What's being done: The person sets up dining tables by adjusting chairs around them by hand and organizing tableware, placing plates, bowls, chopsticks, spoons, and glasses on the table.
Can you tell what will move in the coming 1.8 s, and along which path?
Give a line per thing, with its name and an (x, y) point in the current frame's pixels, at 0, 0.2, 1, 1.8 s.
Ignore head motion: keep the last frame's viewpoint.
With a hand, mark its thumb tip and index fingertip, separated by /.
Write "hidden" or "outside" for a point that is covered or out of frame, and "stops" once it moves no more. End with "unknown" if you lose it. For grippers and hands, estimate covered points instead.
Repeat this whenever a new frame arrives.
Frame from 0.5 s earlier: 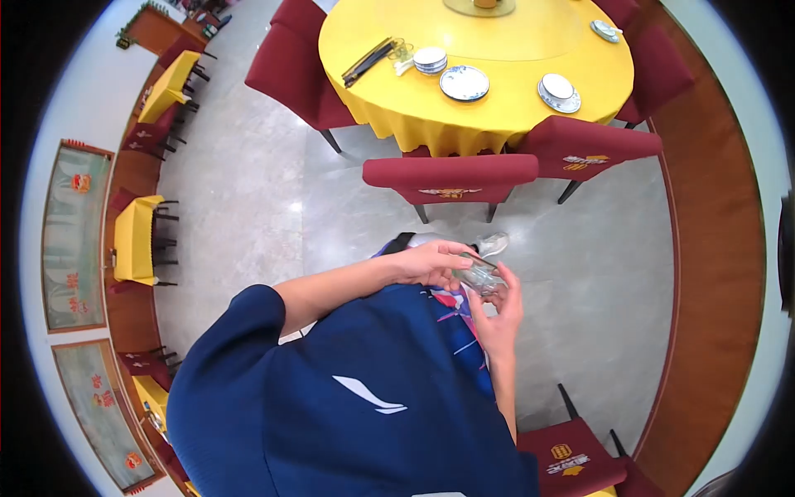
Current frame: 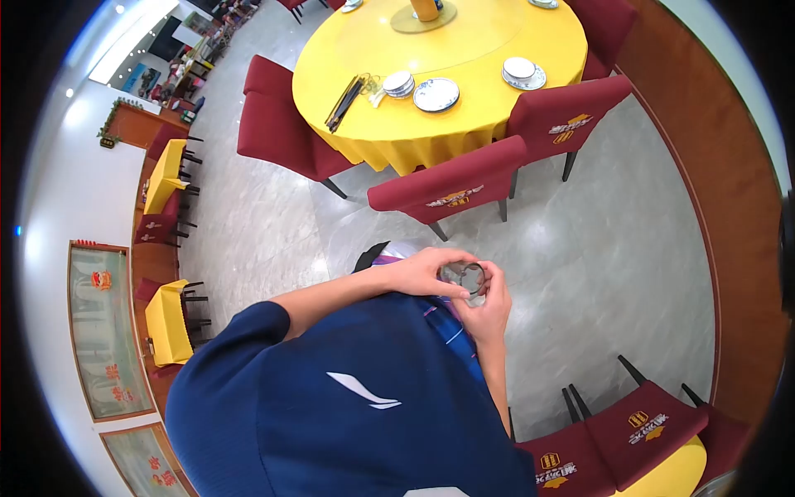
clear drinking glass: (466, 281) (413, 243) (345, 93) (352, 84)
left hand: (461, 297)/(479, 259) (408, 264)/(426, 232) (349, 100)/(343, 90) (343, 106)/(336, 95)
right hand: (456, 282)/(484, 261) (412, 252)/(433, 230) (356, 153)/(362, 155) (389, 119)/(391, 121)

